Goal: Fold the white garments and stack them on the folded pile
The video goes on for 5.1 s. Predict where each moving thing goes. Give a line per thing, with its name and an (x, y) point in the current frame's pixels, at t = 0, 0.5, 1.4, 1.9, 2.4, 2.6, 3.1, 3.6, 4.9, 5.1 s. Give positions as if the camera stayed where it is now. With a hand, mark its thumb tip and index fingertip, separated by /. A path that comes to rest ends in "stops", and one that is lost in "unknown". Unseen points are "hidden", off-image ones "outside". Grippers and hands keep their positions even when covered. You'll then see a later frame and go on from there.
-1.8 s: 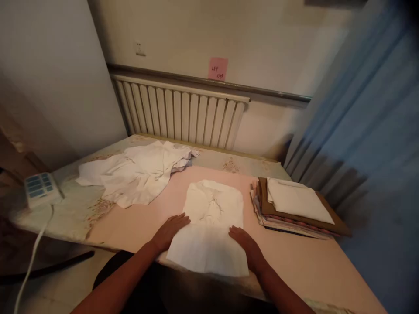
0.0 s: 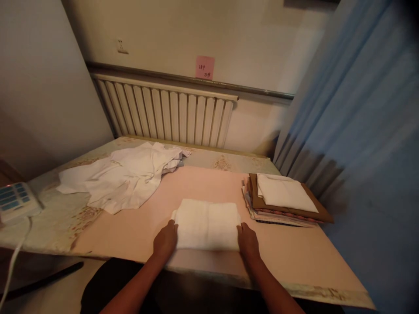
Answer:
left hand: (176, 224)/(175, 227) (202, 218)/(202, 206) (214, 225)/(212, 214) (212, 225)/(212, 215) (211, 225)/(212, 215) (211, 225)/(212, 214) (209, 225)/(207, 215) (195, 226)/(195, 214) (191, 225)/(188, 212) (190, 225)/(188, 213)
right hand: (240, 226)/(238, 231) (239, 228)/(239, 231) (241, 231)/(241, 227) (217, 227)/(215, 217) (213, 226)/(210, 216) (215, 226)/(212, 218) (217, 229)/(215, 219) unknown

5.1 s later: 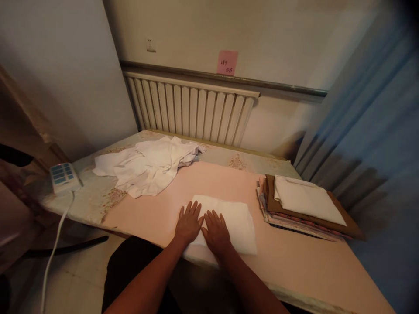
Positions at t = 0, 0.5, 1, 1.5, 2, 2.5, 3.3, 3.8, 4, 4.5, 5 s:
left hand: (202, 217)/(201, 205) (202, 217)/(201, 204) (211, 215)/(210, 203) (227, 226)/(228, 214) (212, 221)/(212, 209) (202, 219)/(202, 206) (201, 218)/(202, 206) (221, 220)/(220, 207) (229, 227)/(230, 216) (215, 223)/(214, 211) (207, 220)/(209, 209)
right hand: (202, 227)/(204, 215) (224, 228)/(225, 217) (233, 226)/(234, 216) (234, 226)/(234, 216) (235, 227)/(234, 217) (228, 224)/(230, 214) (226, 227)/(227, 216) (231, 227)/(232, 216) (233, 227)/(232, 217) (233, 228)/(232, 217) (221, 227)/(222, 216)

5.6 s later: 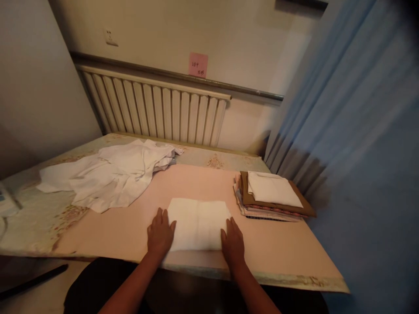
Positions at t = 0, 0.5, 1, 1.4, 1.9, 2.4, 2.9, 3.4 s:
white folded garment: (196, 225) (196, 225) (215, 201) (270, 175) (278, 177) (271, 185) stops
left hand: (172, 221)/(166, 211) (171, 219)/(166, 221) (196, 194)/(192, 190) (251, 171)/(247, 165) (261, 174)/(258, 169) (254, 182)/(251, 179) (273, 176)/(273, 170) (269, 184)/(270, 176)
right hand: (225, 231)/(228, 221) (227, 223)/(227, 227) (250, 199)/(245, 194) (297, 177)/(293, 173) (302, 183)/(300, 179) (301, 191)/(298, 187) (280, 174)/(277, 168) (272, 182)/(270, 176)

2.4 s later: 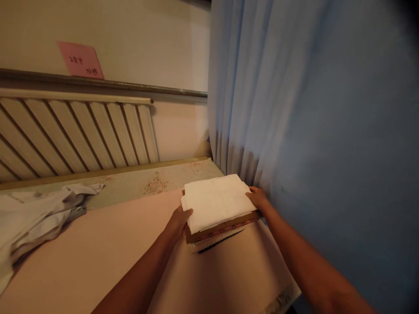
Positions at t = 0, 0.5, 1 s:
left hand: (195, 210)/(193, 205) (214, 193)/(214, 183) (216, 199)/(215, 189)
right hand: (248, 194)/(245, 189) (222, 186)/(218, 179) (220, 195)/(216, 188)

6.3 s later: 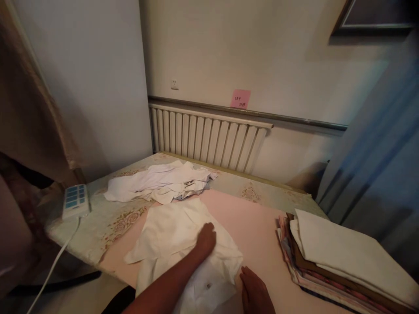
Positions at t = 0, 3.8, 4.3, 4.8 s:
cream-white high-neck top: (185, 249) (231, 232) (229, 233) (225, 254)
left hand: (213, 232)/(215, 231) (232, 270)/(229, 272) (198, 236)/(205, 246) (196, 259)/(199, 264)
right hand: (243, 286)/(240, 275) (243, 220)/(246, 222) (208, 275)/(209, 275) (237, 309)/(232, 311)

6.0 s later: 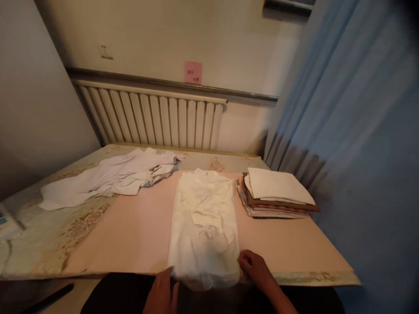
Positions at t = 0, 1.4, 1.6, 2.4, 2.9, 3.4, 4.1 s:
left hand: (174, 282)/(175, 269) (139, 263)/(143, 260) (144, 268)/(147, 263) (148, 259)/(148, 262) (148, 260)/(148, 261) (147, 260)/(148, 262) (156, 248)/(156, 253)
right hand: (242, 259)/(243, 265) (261, 257)/(255, 257) (234, 260)/(229, 260) (201, 278)/(195, 273) (198, 270)/(197, 247) (194, 276)/(193, 249) (195, 277)/(193, 251)

